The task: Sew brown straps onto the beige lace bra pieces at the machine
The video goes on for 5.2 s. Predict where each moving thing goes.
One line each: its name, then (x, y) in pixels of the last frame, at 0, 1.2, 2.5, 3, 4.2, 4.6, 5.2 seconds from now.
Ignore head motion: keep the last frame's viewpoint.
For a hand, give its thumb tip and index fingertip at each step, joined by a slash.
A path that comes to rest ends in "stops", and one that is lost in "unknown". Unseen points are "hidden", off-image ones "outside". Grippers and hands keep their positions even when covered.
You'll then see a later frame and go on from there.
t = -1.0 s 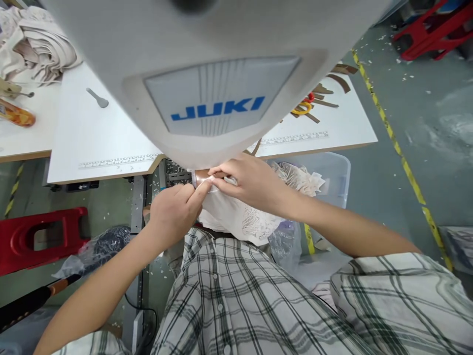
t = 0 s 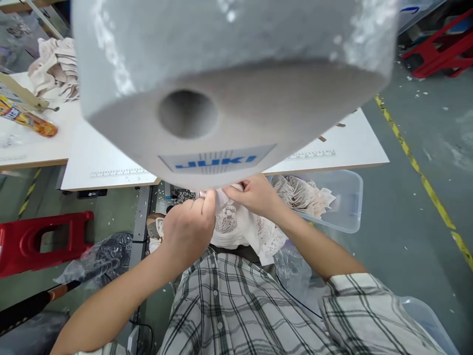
beige lace bra with brown straps: (238, 221) (240, 221) (184, 269) (209, 247) (243, 237) (238, 241) (221, 251)
scissors with red and yellow handles: (302, 136) (302, 136) (302, 136) (302, 136) (306, 110) (326, 135) (228, 254)
left hand: (208, 206)/(210, 193) (206, 205)/(210, 196) (158, 242)/(163, 252) (192, 223)/(198, 227) (213, 226)/(210, 234) (209, 221)/(209, 226) (205, 230)/(209, 238)
right hand: (225, 186)/(214, 181) (224, 184)/(216, 181) (167, 227)/(169, 226) (199, 232)/(196, 231) (308, 116)/(303, 105) (319, 144)/(323, 125) (236, 252)/(230, 234)

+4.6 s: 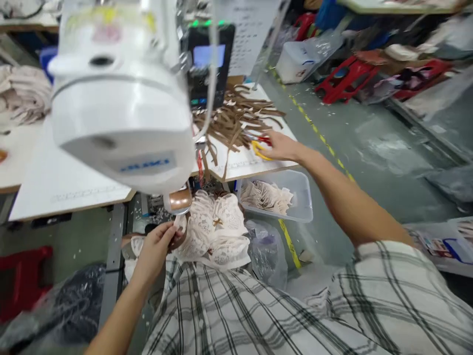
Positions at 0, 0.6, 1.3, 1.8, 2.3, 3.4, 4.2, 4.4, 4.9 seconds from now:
beige lace bra with brown straps: (207, 240) (192, 250) (186, 250) (186, 251) (194, 241) (200, 240) (203, 221) stops
scissors with red and yellow handles: (260, 147) (196, 246) (196, 249) (193, 247) (240, 195) (249, 151) stops
left hand: (179, 225)/(181, 231) (176, 234)/(181, 241) (168, 226)/(173, 235) (170, 228)/(174, 238) (159, 226)/(163, 220) (186, 214)/(187, 233) (177, 206)/(179, 199) stops
right hand: (260, 154)/(261, 140) (206, 251)/(199, 235) (206, 256)/(197, 238) (198, 251)/(192, 236) (236, 197)/(240, 190) (197, 207)/(195, 212) (184, 180)/(184, 180) stops

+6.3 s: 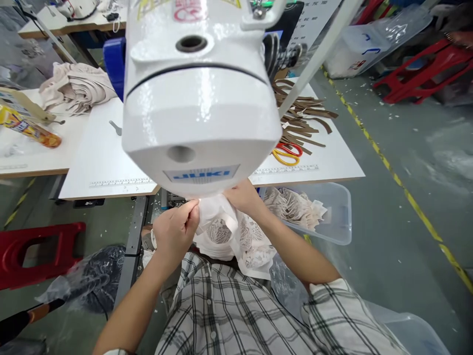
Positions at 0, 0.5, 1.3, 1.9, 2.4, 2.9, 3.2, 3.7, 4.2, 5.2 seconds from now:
beige lace bra with brown straps: (231, 232) (229, 231) (222, 255) (217, 257) (230, 262) (223, 284) (229, 287) (220, 264) (218, 260) (199, 262)
left hand: (194, 207)/(196, 202) (194, 208)/(196, 202) (206, 252)/(209, 249) (162, 247)/(172, 249) (206, 274)/(200, 245) (216, 242)/(223, 251) (205, 238)/(216, 252) (94, 193)/(101, 199) (106, 212)/(114, 219) (199, 263)/(221, 249)
right hand: (214, 181)/(210, 181) (218, 185)/(219, 187) (220, 286)/(218, 293) (259, 258)/(267, 245) (247, 300)/(264, 297) (231, 300)/(229, 278) (234, 290)/(223, 284) (257, 267)/(254, 268) (264, 248)/(268, 245) (209, 254)/(211, 250)

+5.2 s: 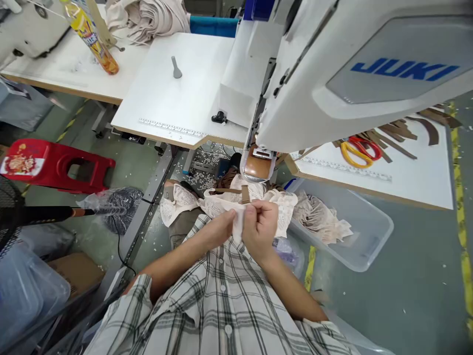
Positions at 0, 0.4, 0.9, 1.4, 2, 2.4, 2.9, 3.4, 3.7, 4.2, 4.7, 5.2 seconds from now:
beige lace bra with brown straps: (233, 212) (237, 208) (216, 187) (235, 201) (236, 195) (238, 193) (248, 193) (250, 195) (253, 195) (258, 200) (241, 166) (235, 163)
left hand: (237, 211)/(253, 211) (236, 205)/(234, 217) (192, 165)/(188, 163) (247, 195)/(243, 193) (251, 207)/(247, 207) (251, 204)/(248, 195) (260, 206)/(257, 206) (257, 208)/(249, 208) (262, 205)/(250, 207) (255, 202)/(247, 194) (251, 204)/(252, 160) (239, 190)/(244, 169)
right hand: (247, 208)/(249, 206) (243, 213)/(248, 202) (371, 188)/(376, 191) (252, 202)/(243, 198) (255, 208)/(252, 209) (254, 208)/(252, 209) (266, 209)/(273, 206) (265, 209)/(262, 203) (266, 206)/(265, 212) (275, 207)/(273, 209) (277, 170)/(296, 175) (277, 168)/(293, 174)

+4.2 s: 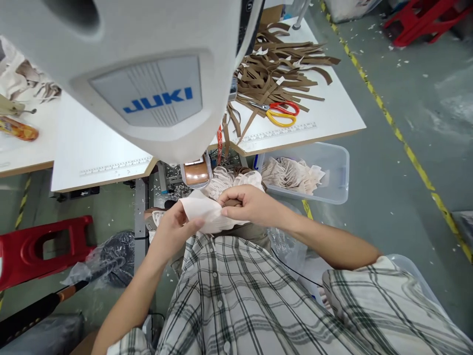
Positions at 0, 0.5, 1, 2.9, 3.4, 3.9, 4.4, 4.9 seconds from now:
beige lace bra with brown straps: (207, 212) (172, 193) (176, 186) (177, 185) (176, 186) (186, 184) (187, 184) (212, 205)
left hand: (203, 217)/(200, 208) (193, 225)/(181, 182) (196, 205)/(193, 184) (200, 191)/(192, 171) (199, 191)/(192, 173) (201, 190)/(192, 169) (202, 193)/(188, 169) (232, 239)/(214, 202)
right hand: (221, 212)/(223, 214) (206, 180)/(218, 180) (206, 177)/(218, 179) unknown

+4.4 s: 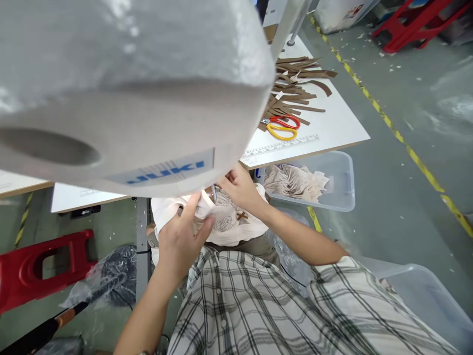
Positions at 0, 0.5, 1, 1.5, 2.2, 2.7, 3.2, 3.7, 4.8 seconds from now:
beige lace bra with brown straps: (192, 209) (219, 232) (215, 240) (212, 240) (229, 224) (222, 236) (214, 244) (207, 241) (204, 233)
scissors with red and yellow handles: (281, 126) (281, 126) (281, 126) (281, 126) (281, 126) (286, 184) (232, 246) (227, 255) (265, 141)
left hand: (208, 217)/(192, 192) (243, 269)/(222, 232) (203, 233)/(209, 249) (200, 235)/(204, 250) (200, 226)/(198, 239) (193, 227)/(198, 233) (199, 235)/(202, 246) (191, 233)/(197, 241) (205, 247)/(211, 257)
right hand: (215, 173)/(213, 166) (233, 212)/(228, 211) (209, 228)/(208, 229) (205, 236)/(203, 227) (267, 149)/(259, 141) (279, 188)/(274, 173) (235, 250)/(228, 235) (233, 257)/(222, 237) (219, 244)/(211, 241)

